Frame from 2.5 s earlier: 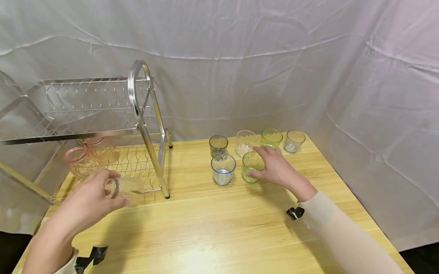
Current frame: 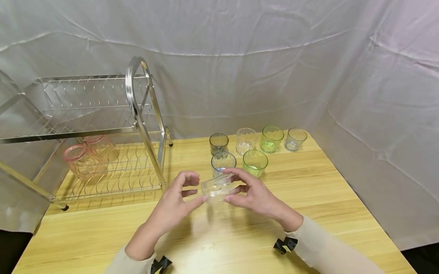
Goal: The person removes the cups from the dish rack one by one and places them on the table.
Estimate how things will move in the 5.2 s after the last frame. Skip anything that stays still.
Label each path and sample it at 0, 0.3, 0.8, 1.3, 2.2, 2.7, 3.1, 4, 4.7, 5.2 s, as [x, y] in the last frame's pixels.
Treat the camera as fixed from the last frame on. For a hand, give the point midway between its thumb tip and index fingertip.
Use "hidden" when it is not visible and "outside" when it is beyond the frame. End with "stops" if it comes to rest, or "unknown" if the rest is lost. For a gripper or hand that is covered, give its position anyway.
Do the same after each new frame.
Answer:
clear glass cup: [217, 188] [238, 176] [273, 169] [284, 165] stops
left hand: [203, 187] [166, 176] [157, 165] [160, 163] [160, 164] [160, 164] [160, 164] [127, 151] [91, 155] [87, 158]
right hand: [225, 185] [241, 173] [272, 162] [283, 159] stops

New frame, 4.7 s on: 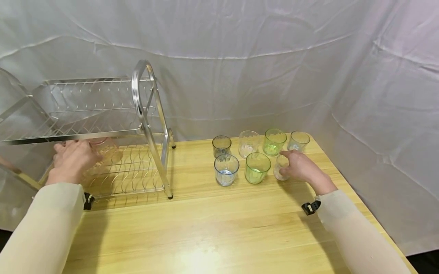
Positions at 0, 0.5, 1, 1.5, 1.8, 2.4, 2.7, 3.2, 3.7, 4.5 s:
pink glass cup: [89, 166] [91, 167] [95, 169] [105, 169] [114, 174] [124, 180] [134, 187] [162, 202] [197, 196] [219, 194]
left hand: [95, 156] [91, 159] [94, 162] [104, 168] [112, 170] [123, 178] [134, 186] [164, 199] [196, 197] [213, 195]
right hand: [283, 161] [283, 161] [283, 161] [283, 161] [282, 160] [282, 158] [281, 157] [280, 156] [255, 169] [229, 190]

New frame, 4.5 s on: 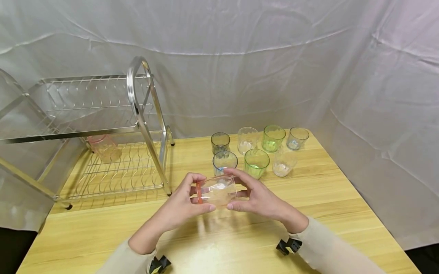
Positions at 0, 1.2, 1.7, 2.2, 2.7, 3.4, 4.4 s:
pink glass cup: [217, 191] [230, 184] [257, 185] [292, 183] [314, 162] [312, 159] [311, 159]
left hand: [211, 192] [154, 168] [160, 163] stops
right hand: [227, 187] [236, 180] [256, 177] [288, 176] [315, 157] [312, 151] [312, 150]

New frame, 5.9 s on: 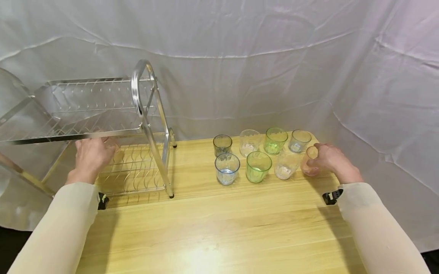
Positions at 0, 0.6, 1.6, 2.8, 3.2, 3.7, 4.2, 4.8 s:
pink glass cup: [108, 148] [110, 148] [109, 153] [110, 159] [116, 164] [131, 181] [171, 193] [202, 192]
left hand: [113, 141] [120, 149] [111, 155] [109, 161] [115, 167] [134, 182] [170, 194] [200, 194]
right hand: [314, 153] [314, 153] [314, 153] [315, 148] [309, 144] [291, 148] [262, 159] [224, 186]

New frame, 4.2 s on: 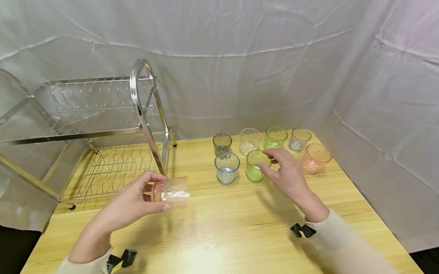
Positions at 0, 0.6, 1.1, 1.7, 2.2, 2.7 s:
pink glass cup: [170, 193] [202, 190] [209, 193] [225, 187] [234, 198] [232, 201]
left hand: [169, 193] [199, 193] [207, 194] [172, 175] [163, 158] [161, 157]
right hand: [262, 158] [223, 185] [218, 191] [228, 186] [228, 194] [227, 197]

